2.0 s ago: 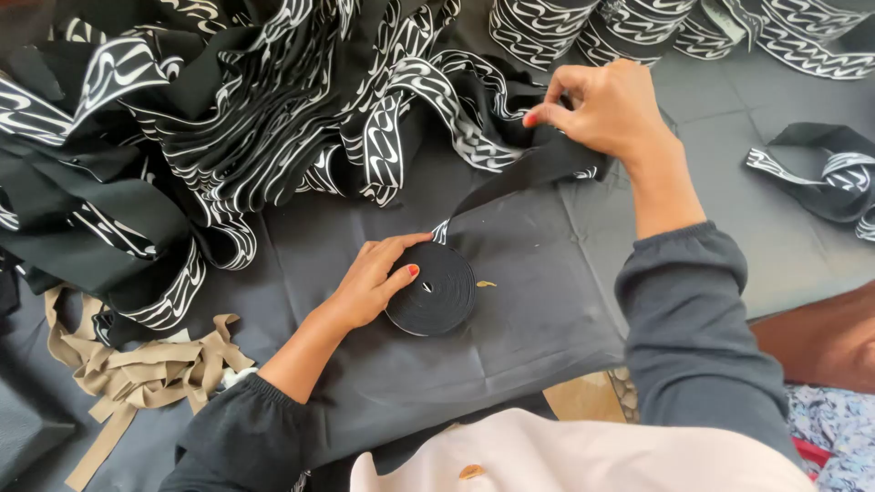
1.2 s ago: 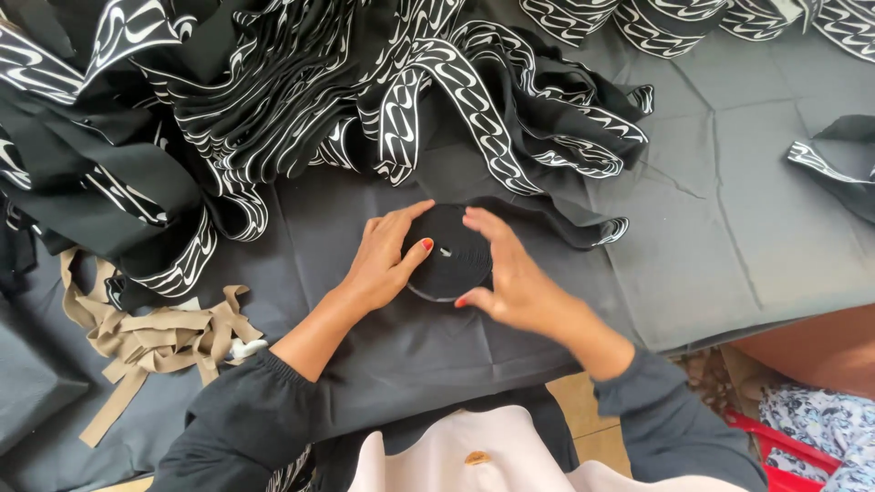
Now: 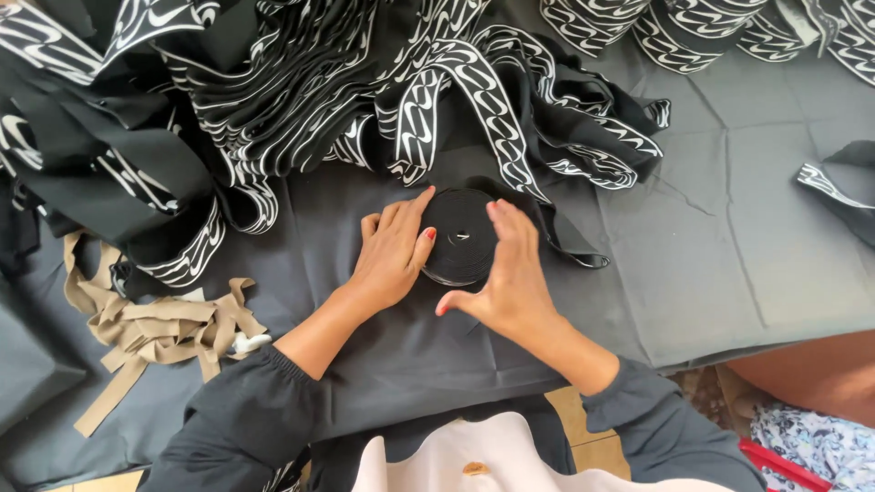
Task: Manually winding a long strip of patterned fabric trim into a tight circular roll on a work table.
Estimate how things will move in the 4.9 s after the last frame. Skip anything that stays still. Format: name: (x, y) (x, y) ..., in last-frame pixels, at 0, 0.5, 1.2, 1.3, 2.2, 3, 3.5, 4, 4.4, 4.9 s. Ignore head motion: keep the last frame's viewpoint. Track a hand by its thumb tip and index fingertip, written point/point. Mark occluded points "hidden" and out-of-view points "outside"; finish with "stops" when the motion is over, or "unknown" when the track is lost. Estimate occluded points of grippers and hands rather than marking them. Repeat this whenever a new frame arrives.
roll of black patterned fabric trim: (459, 236) (452, 241) (454, 239) (454, 240) (453, 242) (448, 221) (451, 236) (444, 241) (452, 230) (450, 228)
left hand: (431, 232)/(431, 192) (421, 220)/(431, 195) (418, 222)/(433, 194) (418, 222)/(434, 196) (418, 228)/(432, 201) (410, 227)/(415, 184) (418, 218)/(430, 197) stops
right hand: (436, 319)/(491, 208) (456, 298)/(451, 202) (444, 294)/(472, 201) (450, 297)/(467, 204) (464, 295)/(446, 247) (450, 298)/(467, 197) (459, 294)/(465, 198) (454, 296)/(434, 232) (472, 277)/(444, 236) (470, 275)/(442, 233)

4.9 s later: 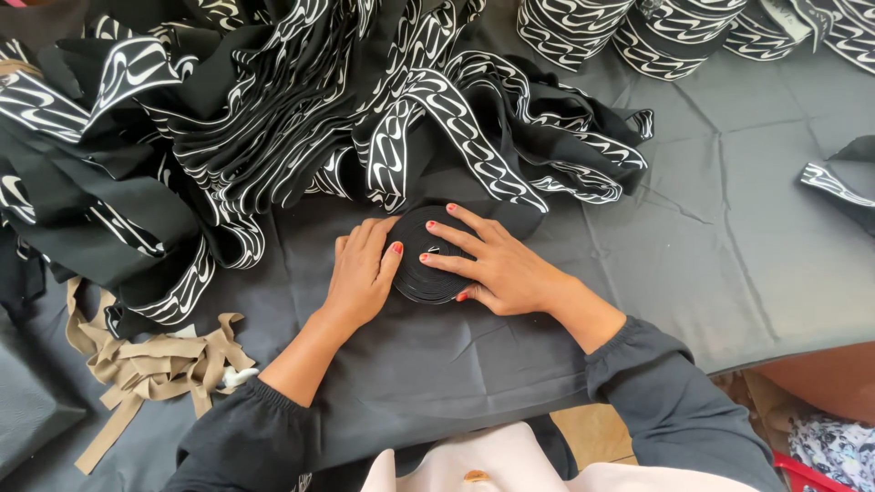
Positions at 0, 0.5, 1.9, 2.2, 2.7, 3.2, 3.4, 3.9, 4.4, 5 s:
roll of black patterned fabric trim: (432, 253) (432, 253) (433, 246) (433, 244) (432, 246) (437, 265) (432, 272) (429, 270) (429, 246) (434, 262)
left hand: (399, 246)/(403, 223) (397, 243)/(401, 223) (397, 247)/(401, 211) (396, 237)/(402, 209) (394, 238)/(407, 214) (404, 245)/(417, 228) (404, 245)/(419, 231) (396, 241)/(414, 224) (394, 244)/(394, 216) (406, 252)/(412, 223)
right hand: (453, 300)/(423, 259) (453, 298)/(424, 258) (434, 313)/(442, 216) (440, 296)/(444, 213) (430, 315)/(440, 217) (452, 333)/(429, 242) (438, 347)/(415, 254) (450, 321)/(420, 282) (459, 321)/(451, 243) (443, 314)/(439, 243)

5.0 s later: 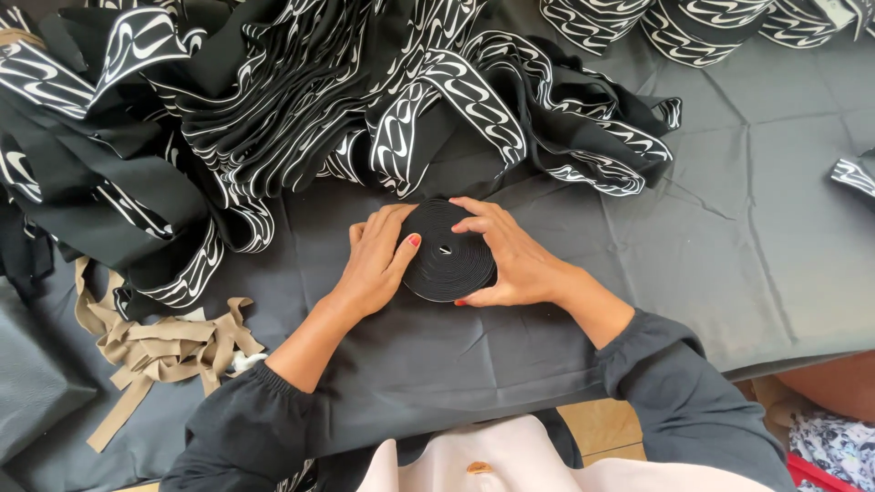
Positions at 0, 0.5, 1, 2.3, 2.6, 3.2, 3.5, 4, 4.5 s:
right hand: (453, 303)/(452, 231) (439, 324)/(441, 224) (456, 326)/(441, 246) (422, 353)/(413, 252) (438, 312)/(447, 213) (467, 304)/(453, 210) (441, 341)/(423, 240) (470, 312)/(449, 223) (463, 335)/(437, 226)

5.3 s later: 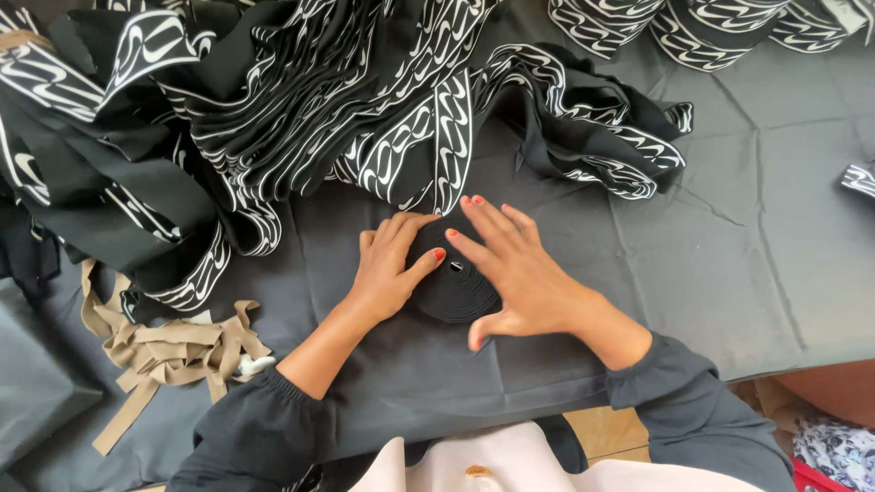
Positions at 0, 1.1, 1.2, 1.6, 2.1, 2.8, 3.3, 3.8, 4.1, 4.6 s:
right hand: (469, 353)/(444, 234) (475, 184)/(471, 181) (450, 188)/(449, 190) (468, 62)/(482, 20) (406, 110)/(406, 64) outside (399, 185)/(400, 189) (455, 141)/(435, 100) (486, 100)/(462, 73) (474, 213)/(465, 163)

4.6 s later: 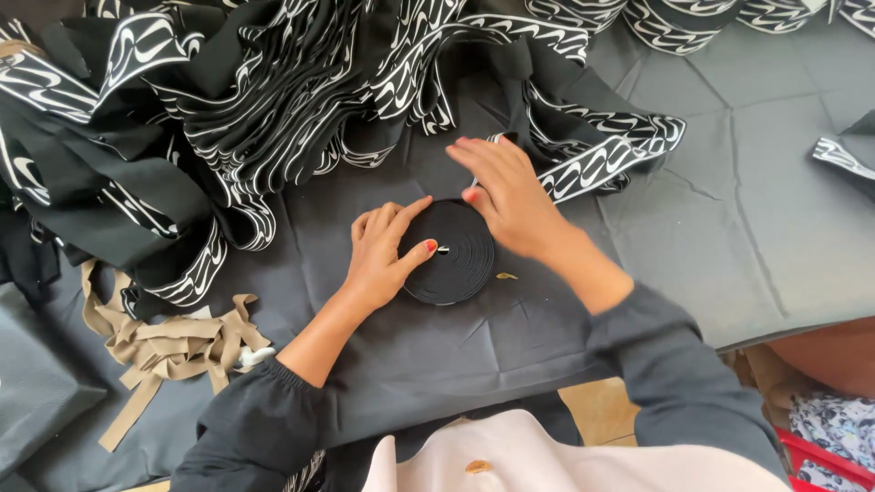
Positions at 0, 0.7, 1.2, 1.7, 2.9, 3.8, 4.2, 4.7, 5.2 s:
roll of black patterned fabric trim: (444, 251) (444, 249) (433, 233) (432, 232) (428, 242) (421, 246) (420, 244) (421, 244) (428, 243)
left hand: (435, 244)/(429, 201) (433, 244)/(427, 203) (393, 213)/(408, 196) (392, 215)/(407, 190) (403, 217)/(416, 194) (398, 217)/(411, 189) (402, 216)/(416, 196) stops
right hand: (461, 197)/(450, 150) (431, 315)/(474, 212) (468, 296)/(431, 171) (403, 302)/(434, 193) (422, 305)/(408, 217) (417, 311)/(396, 206) (400, 295)/(403, 205) (406, 286)/(404, 195) (399, 306)/(425, 191)

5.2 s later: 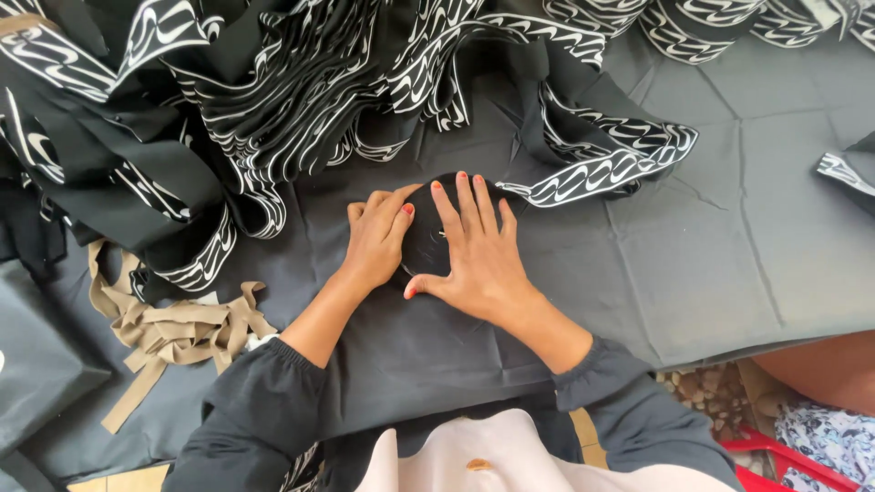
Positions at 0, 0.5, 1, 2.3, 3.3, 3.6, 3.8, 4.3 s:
right hand: (405, 297)/(436, 185) (425, 317)/(415, 198) (401, 290)/(430, 201) (437, 296)/(450, 192) (449, 290)/(438, 195) (442, 317)/(427, 200) (430, 313)/(430, 200) (424, 277)/(441, 166)

